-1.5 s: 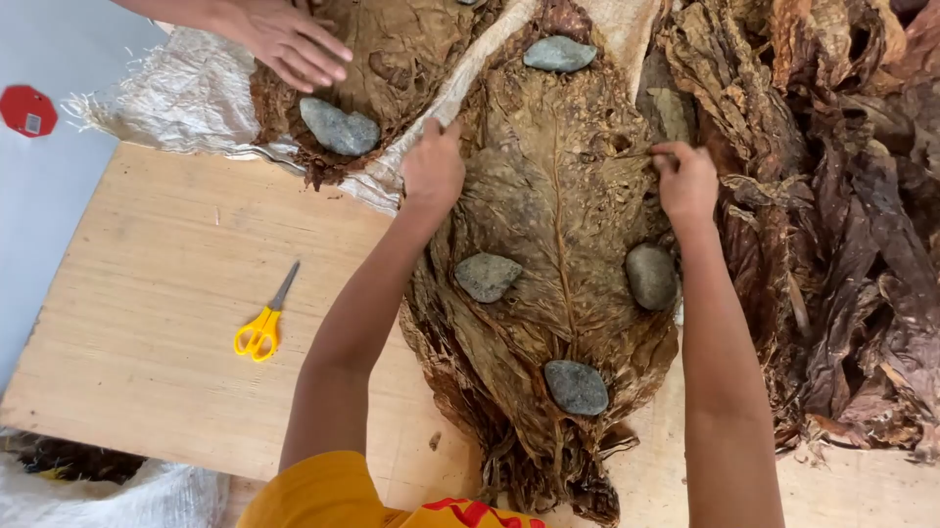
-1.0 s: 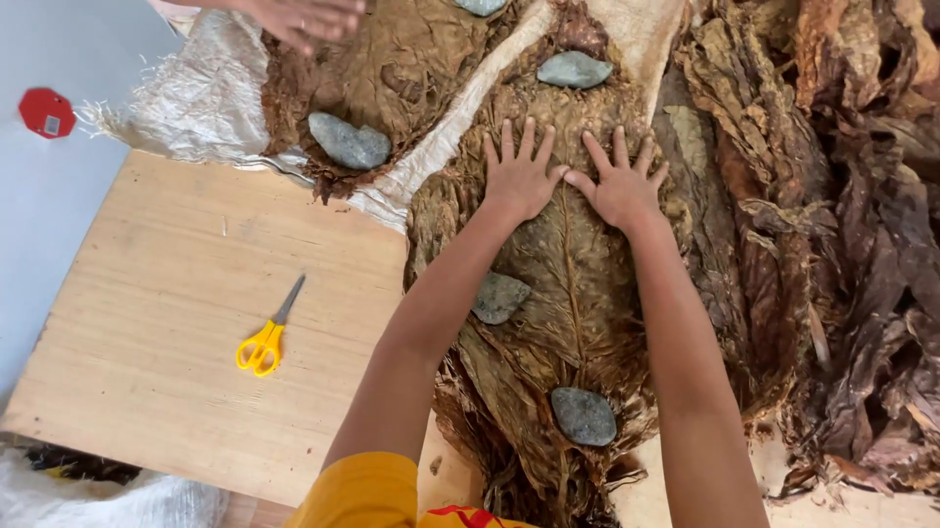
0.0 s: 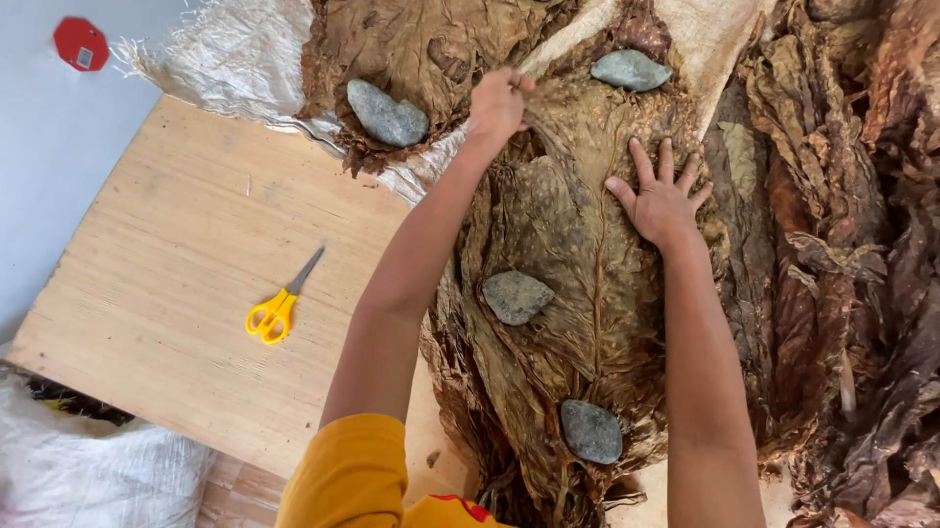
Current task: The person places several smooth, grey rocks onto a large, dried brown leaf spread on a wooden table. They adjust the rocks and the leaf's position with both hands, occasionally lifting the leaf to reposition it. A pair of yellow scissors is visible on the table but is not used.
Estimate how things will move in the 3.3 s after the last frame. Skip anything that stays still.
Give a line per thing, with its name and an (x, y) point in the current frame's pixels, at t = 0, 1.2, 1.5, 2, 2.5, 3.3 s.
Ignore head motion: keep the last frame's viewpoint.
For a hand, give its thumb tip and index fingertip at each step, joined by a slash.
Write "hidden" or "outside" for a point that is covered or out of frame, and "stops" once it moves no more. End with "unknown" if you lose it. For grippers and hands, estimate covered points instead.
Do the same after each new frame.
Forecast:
smooth pale grey-green rock: (688, 320) (688, 320) (688, 320) (692, 317) (690, 329) (682, 357)
flat veined tan dried leaf: (593, 257) (602, 274) stops
left hand: (513, 99)/(533, 98) (542, 188)/(543, 152) (520, 287)/(525, 268) (532, 322)/(525, 273) (517, 359)/(521, 326) (508, 402)/(516, 393)
right hand: (609, 173)/(634, 140) (715, 243)/(734, 217) (676, 332)/(698, 296) (670, 328)/(713, 297) (672, 351)/(703, 324) (568, 450)/(592, 401)

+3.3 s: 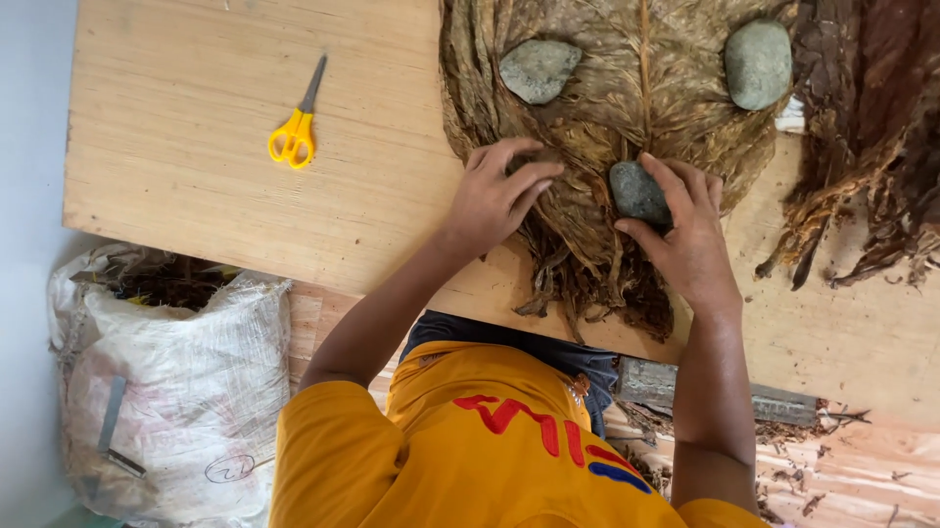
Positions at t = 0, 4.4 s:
left hand: (551, 183)/(559, 172) (567, 163)/(565, 162)

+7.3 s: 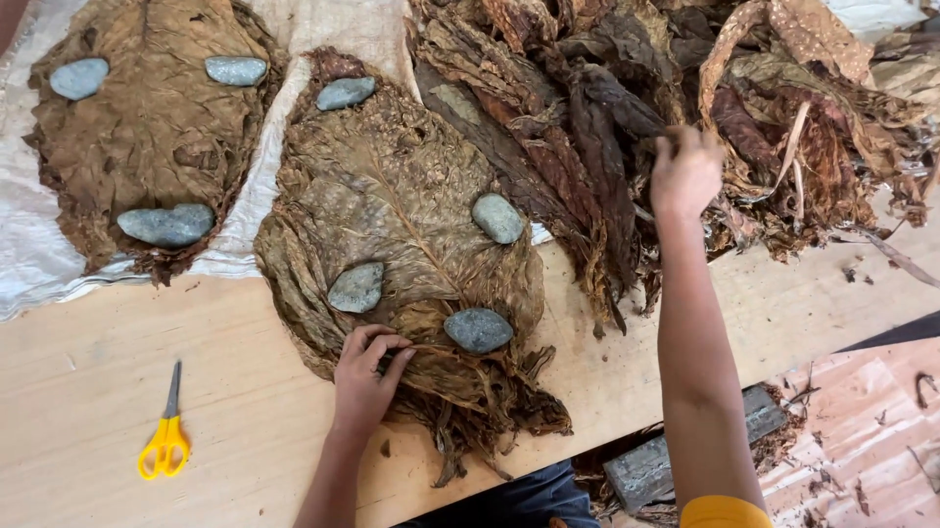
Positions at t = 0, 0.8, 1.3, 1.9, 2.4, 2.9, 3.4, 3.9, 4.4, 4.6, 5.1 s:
large wrinkled brown dried leaf: (646, 120) (663, 132) (656, 104) (713, 45) (646, 116) (565, 204) (414, 238) (417, 259) (425, 268) (426, 273) (448, 291)
left hand: (409, 349)/(406, 341) (411, 349)/(407, 340) (409, 350)/(403, 341) (407, 346)/(404, 344) (408, 343)/(404, 343) (413, 346)/(406, 341) (412, 333)/(407, 325) (457, 262)/(437, 247) (422, 270)/(380, 246) (406, 271)/(393, 257) (382, 291)/(381, 286)
right hand: (653, 141)/(667, 132) (692, 144)/(722, 135) (658, 85)/(642, 96) outside unknown

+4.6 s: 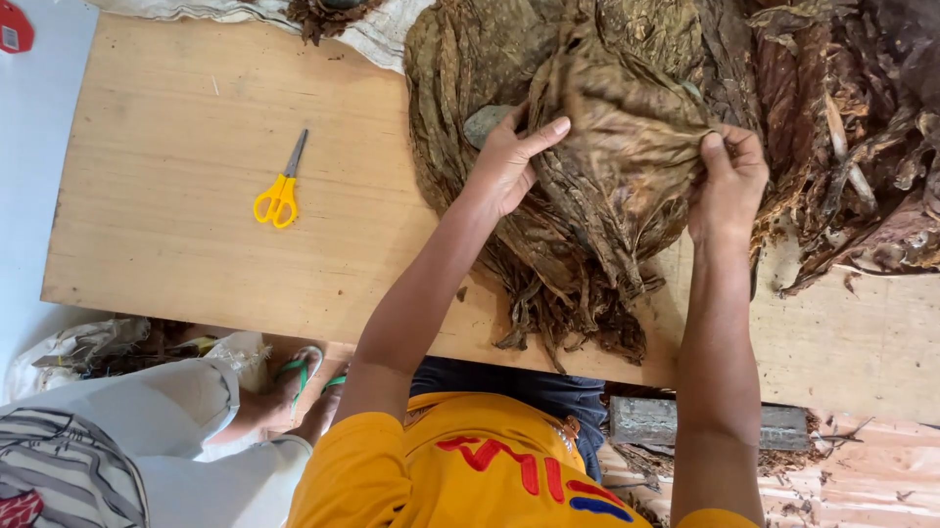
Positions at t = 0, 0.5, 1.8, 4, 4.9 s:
large wrinkled brown dried leaf: (620, 132) (645, 164) (606, 176) (919, 356) outside
left hand: (565, 127)/(547, 108) (530, 138)/(527, 134) (495, 193)/(483, 162) (710, 412)/(715, 349) outside
right hand: (712, 138)/(715, 132) (777, 188)/(783, 180) (739, 153)/(736, 162) unknown

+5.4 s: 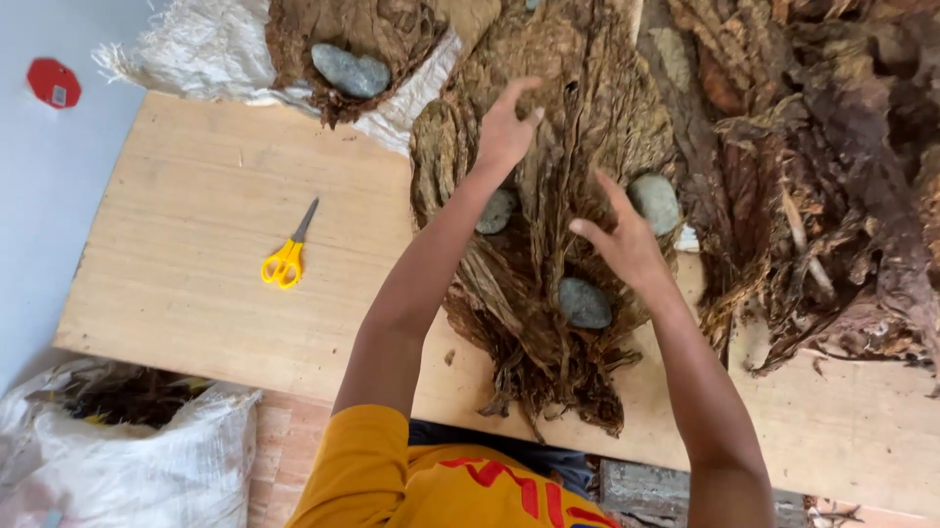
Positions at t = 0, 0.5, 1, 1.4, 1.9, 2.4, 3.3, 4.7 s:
dark blue-grey oval rock: hidden hidden hidden hidden (592, 313) (630, 291) (613, 290) (581, 292)
angular grey-green rock: (495, 211) (495, 211) (495, 211) (495, 211) (495, 211) (495, 211) (495, 211) (457, 192)
large wrinkled brown dried leaf: (566, 147) (570, 205) (561, 227) (559, 228) (553, 227) (558, 215) (566, 214) (558, 148)
left hand: (538, 108)/(536, 84) (528, 183)/(518, 121) (496, 228)/(514, 197) (542, 362)/(593, 309) (559, 309)/(576, 277) (551, 296)/(583, 260) (562, 366)/(576, 333) (525, 273)/(531, 259)
right hand: (575, 220)/(598, 169) (610, 253)/(634, 209) (598, 304)/(627, 259) (608, 299)/(625, 260) (613, 293)/(628, 279) (634, 305)/(639, 271) (597, 300)/(630, 267) (475, 222)/(457, 156)

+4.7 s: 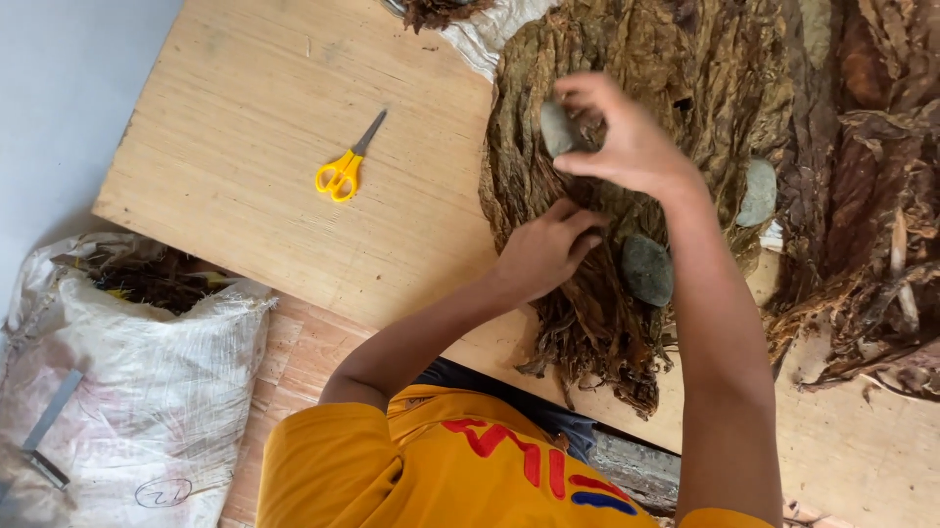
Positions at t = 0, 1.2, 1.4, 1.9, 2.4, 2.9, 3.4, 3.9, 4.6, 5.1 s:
angular grey-green rock: (558, 129) (603, 170) stops
smooth pale grey-green rock: (756, 192) (756, 192) (756, 192) (756, 192) (756, 192) (756, 192) (756, 192) (756, 192) (757, 229) (799, 187)
large wrinkled brown dried leaf: (668, 103) (645, 85) (658, 111) (656, 111) (656, 104) (675, 105) (650, 118) stops
left hand: (596, 236)/(605, 222) (527, 151)/(526, 122) (615, 141)/(629, 116) (731, 180)/(721, 136) (728, 213)/(732, 153) (722, 214)/(727, 157) (711, 218)/(718, 161) (713, 223)/(722, 160) (703, 222)/(724, 169) (706, 225)/(724, 171)
right hand: (560, 169)/(560, 87) (645, 169)/(656, 144) (739, 168)/(756, 165) (755, 161)/(763, 159) (775, 176)/(785, 181) (820, 158)/(807, 170) (756, 230)/(790, 155) (752, 236)/(788, 157) (758, 224)/(771, 173) (810, 191)/(806, 169)

